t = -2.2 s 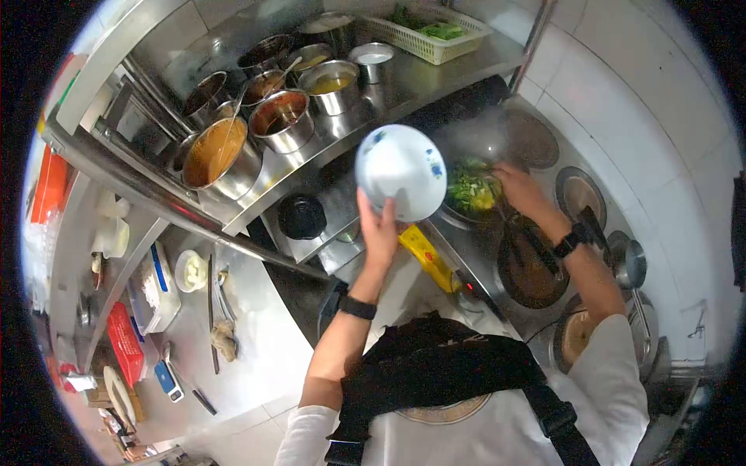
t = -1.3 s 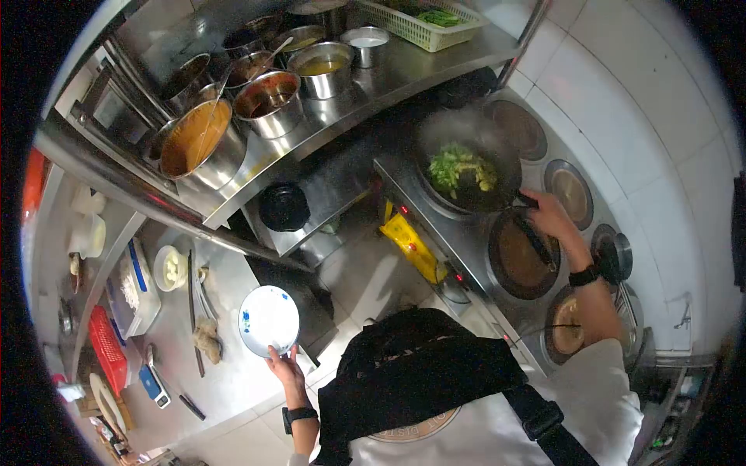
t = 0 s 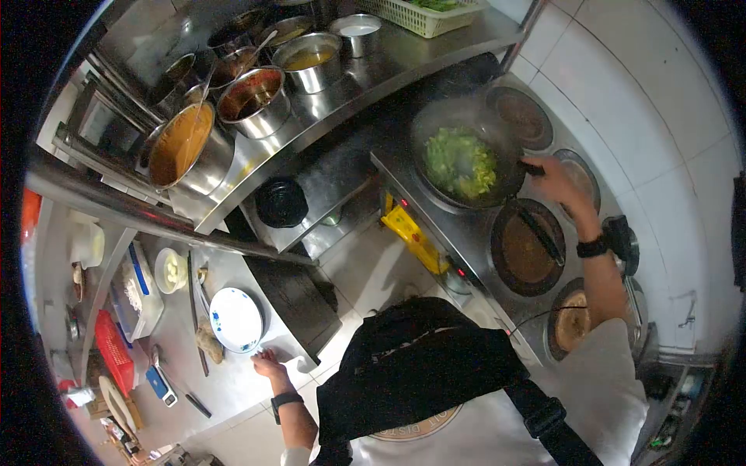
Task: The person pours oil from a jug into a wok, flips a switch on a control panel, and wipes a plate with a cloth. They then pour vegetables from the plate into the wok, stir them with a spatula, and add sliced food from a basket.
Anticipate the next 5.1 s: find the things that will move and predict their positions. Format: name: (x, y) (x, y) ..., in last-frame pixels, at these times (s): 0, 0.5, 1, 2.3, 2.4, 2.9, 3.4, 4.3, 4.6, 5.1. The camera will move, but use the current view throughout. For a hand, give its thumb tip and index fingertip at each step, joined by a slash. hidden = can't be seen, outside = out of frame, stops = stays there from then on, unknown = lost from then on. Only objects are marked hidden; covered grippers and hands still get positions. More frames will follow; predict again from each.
black-handled spatula: (513, 163) (530, 182) (535, 192) (544, 193) (535, 189) (532, 174) (489, 159) (537, 186) (501, 147) (511, 165)
chopped green vegetables: (460, 162) (465, 166) (476, 155) (475, 160) (473, 160) (460, 161) stops
left hand: (249, 355)/(257, 349) (407, 292)/(413, 286) (533, 249)/(532, 246) (482, 261)/(462, 250) (483, 258)/(462, 242) (467, 254)/(449, 232) (460, 259)/(445, 235) stops
right hand: (538, 183)/(526, 159) (568, 200)/(552, 182) (565, 205)/(549, 186) (573, 206)/(554, 187) (573, 212)/(553, 196) (571, 187)/(554, 165) (516, 177)/(501, 158) (576, 203)/(560, 188) (520, 164)/(511, 144) (542, 179)/(526, 162)

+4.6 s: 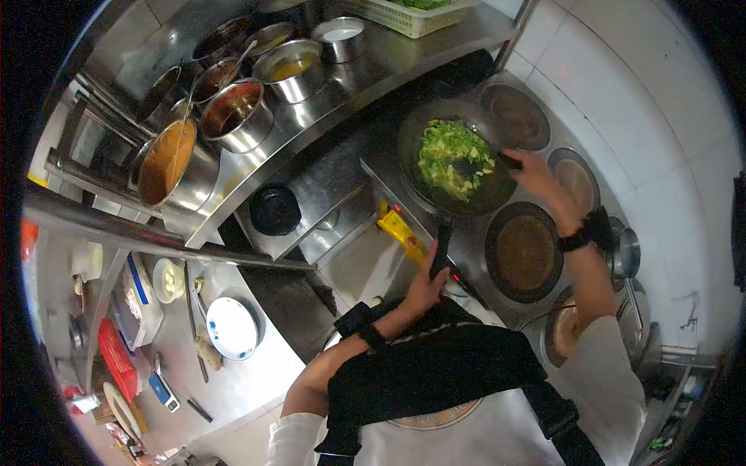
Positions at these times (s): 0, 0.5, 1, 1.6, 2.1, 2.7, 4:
black-handled spatula: (493, 151) (503, 171) (526, 192) (511, 200) (531, 172) (520, 190) (494, 189)
left hand: (449, 269)/(435, 239) (447, 270)/(434, 240) (447, 271)/(435, 241) (447, 272)/(434, 242) (446, 269)/(432, 238) (445, 268)/(432, 238) (297, 332)/(304, 326)
right hand: (513, 170)/(504, 149) (537, 184)/(520, 166) (569, 210)/(549, 194) (556, 219)/(538, 201) (565, 190)/(551, 175) (552, 201)/(533, 182) (528, 212)/(522, 198)

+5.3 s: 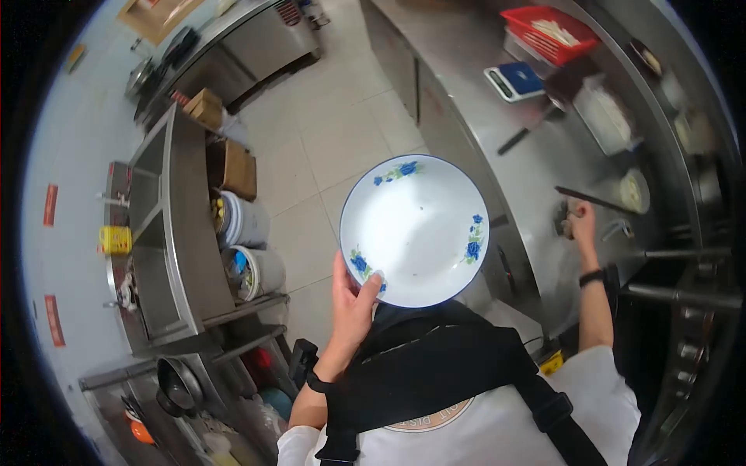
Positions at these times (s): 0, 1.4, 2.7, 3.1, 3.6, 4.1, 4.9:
white plate with blue flowers: (414, 231) (324, 100) (353, 137) (393, 133) (508, 57) (606, 14) (615, 16)
brown cloth: (565, 219) (383, 165) hidden (489, 178) (579, 160) stops
left hand: (376, 273)/(357, 243) (293, 152)/(279, 143) (295, 159)/(300, 145) (354, 141)/(353, 132) (470, 34)/(468, 37) (489, 20)/(494, 25) outside/(511, 12)
right hand: (572, 215)/(573, 208) (374, 136)/(374, 134) (411, 125)/(386, 121) (516, 135)/(491, 130) (545, 73)/(534, 77) (616, 22)/(611, 23) (598, 50)/(596, 54)

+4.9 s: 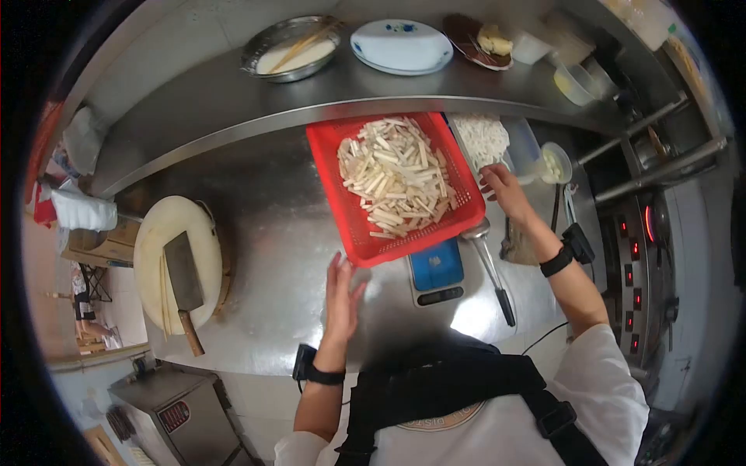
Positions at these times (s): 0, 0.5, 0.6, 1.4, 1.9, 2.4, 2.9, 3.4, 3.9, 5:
blue and white kitchen scale: (436, 271) (436, 271) (436, 271) (554, 232) (557, 105) (524, 78) (530, 79) stops
long dark rod: (556, 207) (556, 207) (556, 207) (556, 207) (556, 207) (556, 207) (551, 229) (547, 214) stops
left hand: (343, 263)/(344, 253) (386, 292)/(382, 284) (410, 288)/(403, 280) (491, 313)/(483, 300) (450, 266)/(445, 255) (421, 236)/(434, 237) (450, 284)/(452, 280) (525, 310)/(523, 306) (564, 356)/(564, 352) (652, 313)/(652, 312)
right hand: (488, 170)/(482, 172) (512, 310)/(511, 303) (492, 305)/(491, 295) (581, 240)/(572, 247) (587, 115)/(575, 124) (547, 100)/(544, 112) (551, 286)/(551, 283) (540, 299)/(538, 293) (620, 303)/(618, 301) (687, 282)/(688, 277)

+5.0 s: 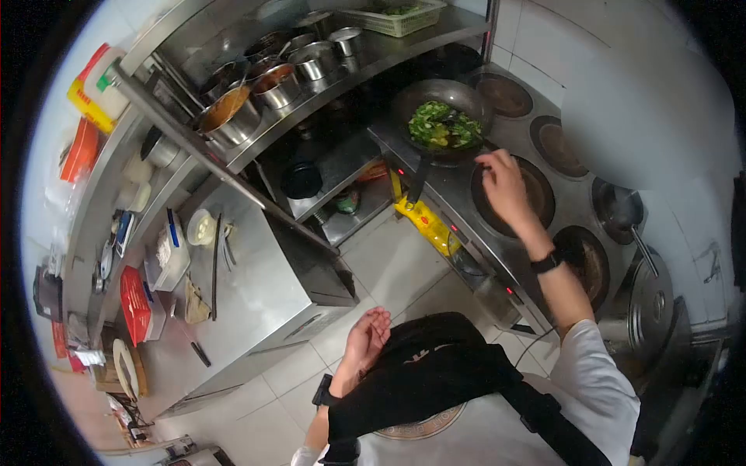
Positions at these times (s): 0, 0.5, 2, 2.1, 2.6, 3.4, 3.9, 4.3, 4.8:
dark wok with black handle: (443, 119) (427, 86) (414, 70) (414, 71) (415, 71) (408, 70) (361, 111) (358, 132) (367, 118)
black-handled spatula: (476, 140) (464, 129) (457, 81) (459, 87) (465, 76) (441, 82) (447, 115) (416, 132) (414, 144)
chopped green vegetables: (443, 126) (443, 126) (429, 106) (429, 106) (430, 111) (426, 102) (389, 118) (375, 133) (375, 133)
left hand: (373, 314)/(379, 310) (406, 194)/(404, 192) (404, 178)/(396, 165) (403, 179)/(396, 165) (400, 180)/(394, 169) (395, 170)/(390, 160) (371, 155)/(370, 145) (368, 163)/(368, 155) (324, 287)/(328, 281)
right hand: (486, 174)/(480, 162) (487, 155)/(484, 137) (488, 98)/(473, 93) (491, 103)/(477, 99) (500, 90)/(487, 84) (479, 103)/(470, 99) (481, 129)/(473, 121) (456, 150)/(447, 142) (369, 278)/(359, 278)

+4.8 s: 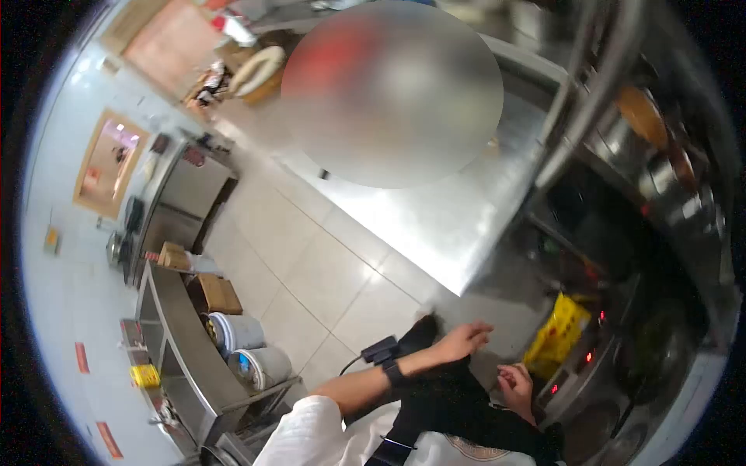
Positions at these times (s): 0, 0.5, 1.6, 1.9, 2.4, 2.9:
red basket of sliced food: (330, 58) (330, 58) (292, 80) (281, 102) (255, 88) (252, 88)
left hand: (485, 335)/(490, 329) (283, 268)/(293, 264) (228, 150)/(238, 150) (237, 114)/(258, 117) (249, 102)/(263, 102) (269, 110)/(276, 108)
right hand: (504, 377)/(502, 369) (322, 179)/(322, 168) (314, 74)/(316, 74) (302, 113)/(311, 103) (268, 102)/(277, 100) (253, 77)/(258, 77)

